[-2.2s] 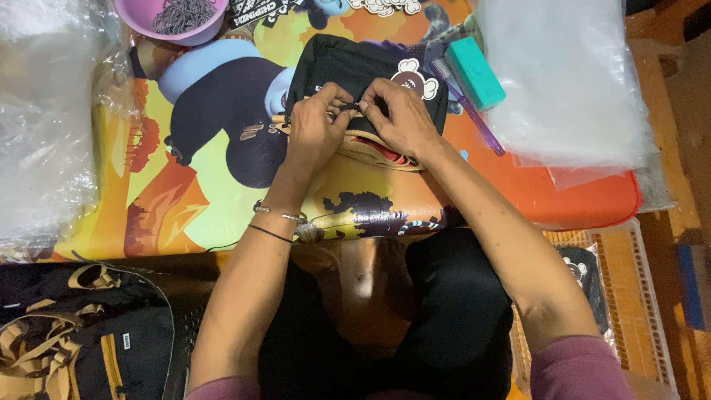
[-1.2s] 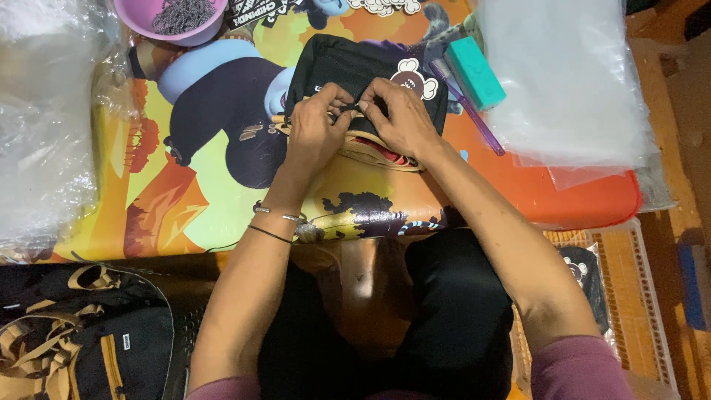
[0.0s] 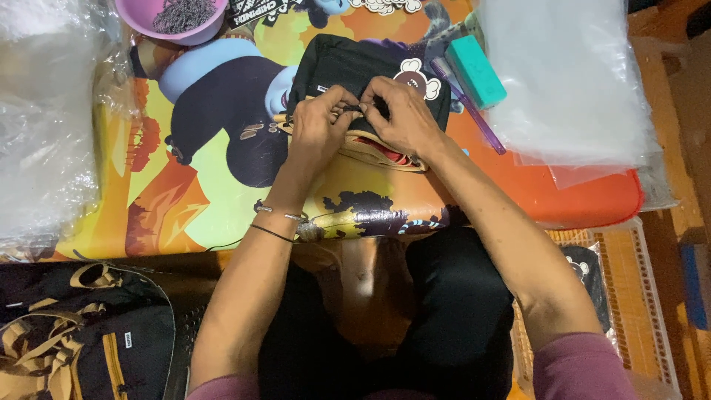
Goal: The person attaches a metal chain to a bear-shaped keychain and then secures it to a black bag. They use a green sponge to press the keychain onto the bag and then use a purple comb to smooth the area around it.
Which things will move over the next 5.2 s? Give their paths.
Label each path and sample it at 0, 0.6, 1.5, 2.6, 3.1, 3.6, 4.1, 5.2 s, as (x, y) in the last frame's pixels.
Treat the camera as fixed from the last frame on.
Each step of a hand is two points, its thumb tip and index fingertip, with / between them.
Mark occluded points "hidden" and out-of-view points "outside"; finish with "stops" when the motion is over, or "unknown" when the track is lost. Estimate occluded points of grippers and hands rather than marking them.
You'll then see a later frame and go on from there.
brown and white bear-shaped keychain tag with chain: (412, 82) (412, 83) (413, 86) (414, 87) (415, 86) (415, 86) (415, 88) (393, 86)
left hand: (354, 113)/(359, 104) (351, 114)/(350, 106) (350, 115)/(352, 108) (349, 116)/(351, 108) (349, 116)/(352, 110) (358, 107)/(353, 115) (348, 99)/(344, 104) (344, 99)/(343, 85)
right hand: (368, 108)/(366, 106) (366, 106)/(364, 105) (366, 109)/(362, 108) (360, 108)/(365, 89) (356, 111)/(365, 86) (356, 109)/(366, 80) (356, 112)/(362, 82) (391, 106)/(390, 103)

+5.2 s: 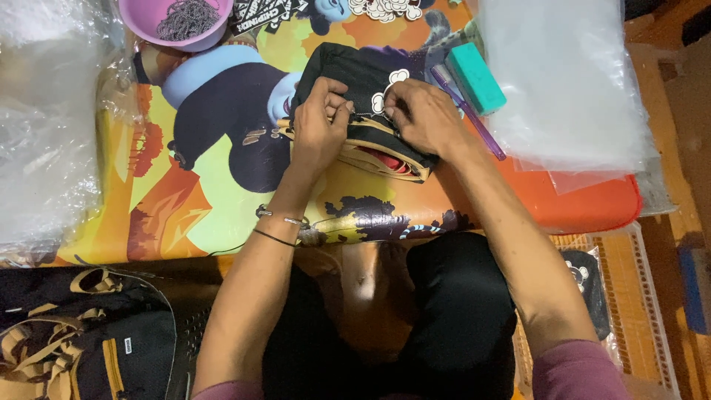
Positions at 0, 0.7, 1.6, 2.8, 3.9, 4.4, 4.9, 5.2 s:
brown and white bear-shaped keychain tag with chain: (394, 92) (389, 95) (374, 96) (371, 102) (368, 101) (368, 99) (371, 103) (370, 106)
left hand: (346, 105)/(345, 91) (340, 94)/(338, 85) (340, 88)/(337, 81) (322, 128)/(332, 131) (357, 109)/(354, 108) (356, 122)/(355, 109) (342, 94)/(346, 109) (349, 112)/(348, 124)
right hand: (393, 113)/(391, 109) (397, 125)/(389, 133) (394, 107)/(390, 88) (379, 94)/(385, 77) (362, 112)/(356, 110) (361, 116)/(356, 118) (358, 126)/(355, 128) (359, 141)/(359, 144)

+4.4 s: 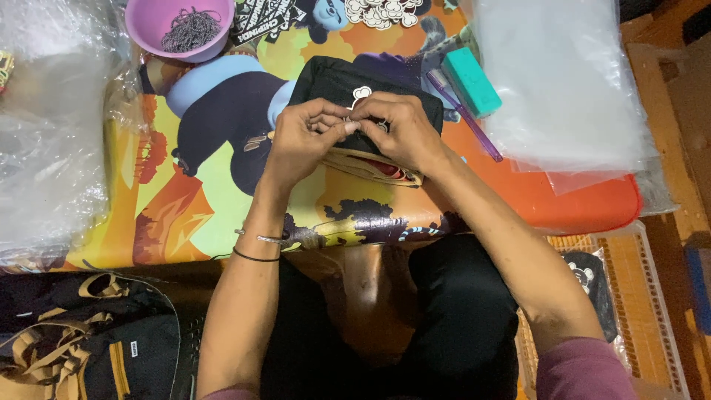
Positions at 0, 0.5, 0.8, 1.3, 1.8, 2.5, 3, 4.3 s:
brown and white bear-shaped keychain tag with chain: (363, 104) (366, 108) (366, 111) (368, 114) (356, 116) (355, 118) (366, 125) (363, 124)
left hand: (352, 126)/(351, 114) (339, 100)/(343, 114) (347, 117)/(346, 129) (346, 124)/(347, 133) (346, 115)/(348, 125) (359, 141)/(358, 136) (353, 123)/(360, 122) (354, 123)/(354, 124)
right hand: (357, 121)/(352, 123) (354, 131)/(351, 132) (355, 146)/(355, 148) (350, 153)/(354, 157) (352, 133)/(350, 133) (356, 117)/(355, 115) (369, 118)/(369, 117) (372, 125)/(376, 127)

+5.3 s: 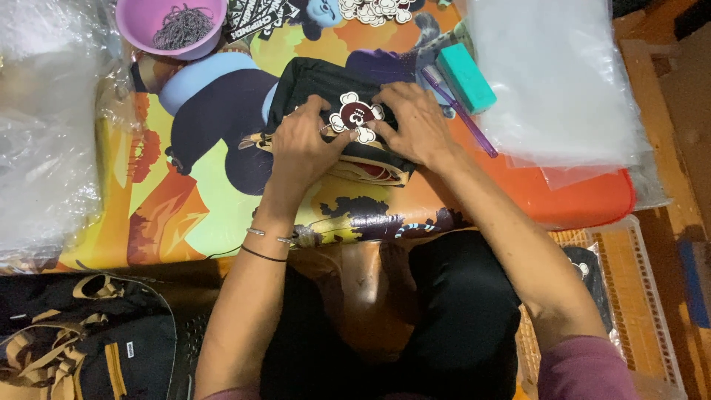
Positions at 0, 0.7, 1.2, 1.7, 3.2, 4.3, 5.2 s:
small black bag with tan zippers: (344, 119) (344, 120) (345, 119) (345, 120) (361, 148) stops
brown and white bear-shaped keychain tag with chain: (355, 116) (355, 117) (355, 113) (357, 116) (367, 147) stops
purple toothbrush: (461, 112) (461, 112) (461, 112) (461, 112) (441, 91) (448, 96) (381, 87)
left hand: (349, 134)/(327, 111) (356, 147)/(332, 118) (358, 148)/(331, 115) (347, 144)/(335, 116) (324, 136)/(313, 93) (341, 166)/(330, 123) (344, 160)/(333, 123)
right hand: (376, 123)/(374, 103) (370, 132)/(366, 111) (368, 137)/(361, 111) (370, 123)/(373, 96) (448, 97)/(475, 71) (459, 128)/(463, 104) (403, 98)/(397, 99)

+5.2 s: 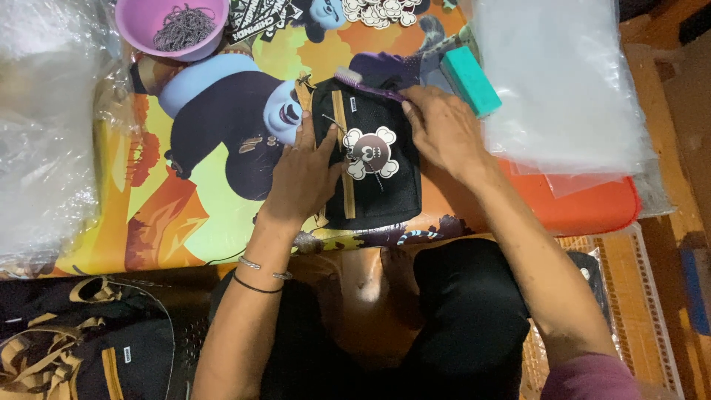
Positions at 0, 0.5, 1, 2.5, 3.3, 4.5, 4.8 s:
small black bag with tan zippers: (364, 153) (365, 151) (366, 152) (367, 145) (366, 145) (366, 145) (370, 140)
purple toothbrush: (386, 93) (413, 71) (367, 107) (394, 90) (387, 179) (418, 197) (444, 191)
left hand: (346, 166)/(336, 128) (344, 165)/(334, 128) (348, 168)/(336, 129) (361, 164)/(331, 117) (330, 165)/(328, 121) (343, 167)/(328, 121) (357, 163)/(328, 117)
right hand: (408, 104)/(401, 105) (428, 93)/(422, 74) (389, 116)/(385, 113) (420, 100)/(425, 101) (414, 170)/(415, 177) (447, 197)/(441, 197) (472, 193)/(469, 194)

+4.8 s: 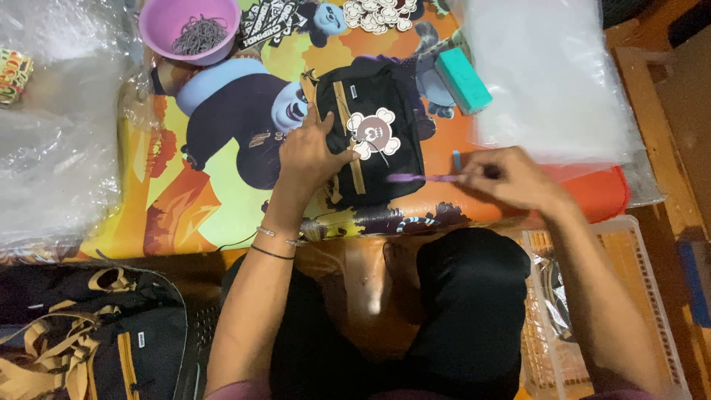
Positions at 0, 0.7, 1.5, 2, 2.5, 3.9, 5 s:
purple toothbrush: (439, 178) (447, 182) (462, 181) (421, 193) (446, 191) (424, 97) (399, 88)
left hand: (357, 155)/(330, 113) (355, 156)/(330, 114) (357, 156)/(329, 114) (355, 157)/(328, 114) (355, 160)/(329, 115) (358, 162)/(355, 122) (356, 161)/(353, 122)
right hand: (465, 180)/(462, 182) (474, 187)/(470, 185) (487, 188)/(485, 187) (438, 196)/(438, 201) (465, 192)/(462, 192) (442, 105)/(447, 102) (414, 98)/(419, 100)

